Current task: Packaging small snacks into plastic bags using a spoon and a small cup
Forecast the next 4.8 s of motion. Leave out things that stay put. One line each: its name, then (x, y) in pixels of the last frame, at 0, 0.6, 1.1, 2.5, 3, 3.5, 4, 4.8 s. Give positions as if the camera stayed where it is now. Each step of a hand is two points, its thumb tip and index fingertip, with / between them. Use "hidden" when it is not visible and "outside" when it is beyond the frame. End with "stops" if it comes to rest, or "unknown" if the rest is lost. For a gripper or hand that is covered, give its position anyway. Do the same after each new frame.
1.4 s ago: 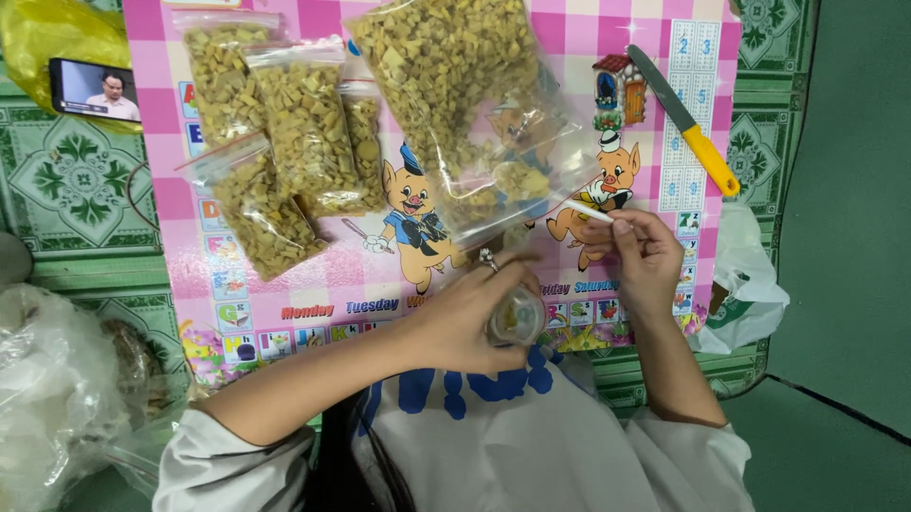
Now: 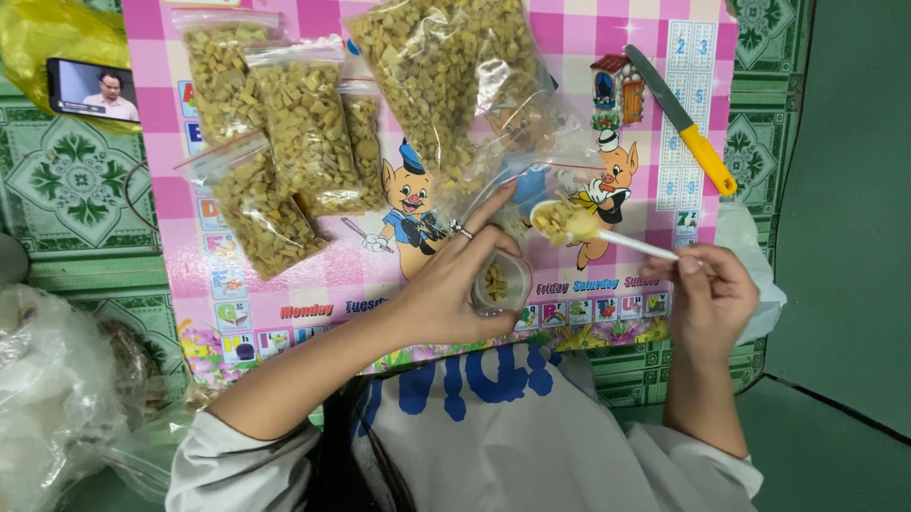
small clear plastic cup: (500, 282) (505, 291) (503, 298) (438, 271) (406, 266) (413, 230) (415, 233) (470, 301)
white plastic spoon: (609, 236) (595, 289) (571, 315) (644, 255) (596, 222) (519, 215) (519, 203) (595, 224)
left hand: (511, 317)/(514, 262) (521, 324)/(519, 265) (525, 330)/(520, 273) (488, 282)/(437, 234) (460, 268)/(391, 226) (457, 221)/(399, 199) (461, 224)/(403, 204) (506, 308)/(477, 273)
right hand: (687, 261)/(682, 247) (676, 301)/(673, 288) (622, 347)/(625, 324) (751, 249)/(730, 256) (662, 229)/(640, 227) (538, 232)/(527, 219) (563, 213)/(546, 208) (671, 233)/(650, 232)

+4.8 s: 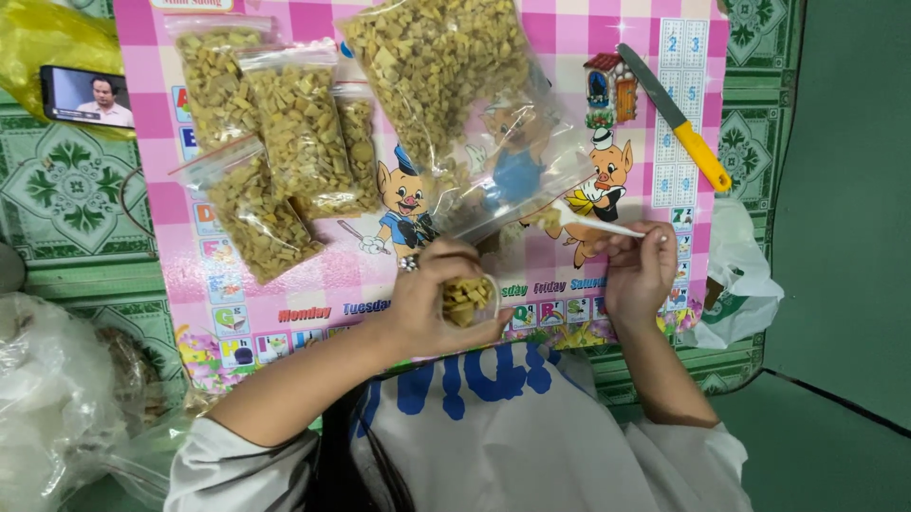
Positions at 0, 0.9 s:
small clear plastic cup: (467, 300) (489, 297)
white plastic spoon: (591, 222) (551, 320)
left hand: (503, 306)/(473, 272) (519, 303)/(488, 258)
right hand: (666, 229)/(645, 229) (637, 387)/(617, 378)

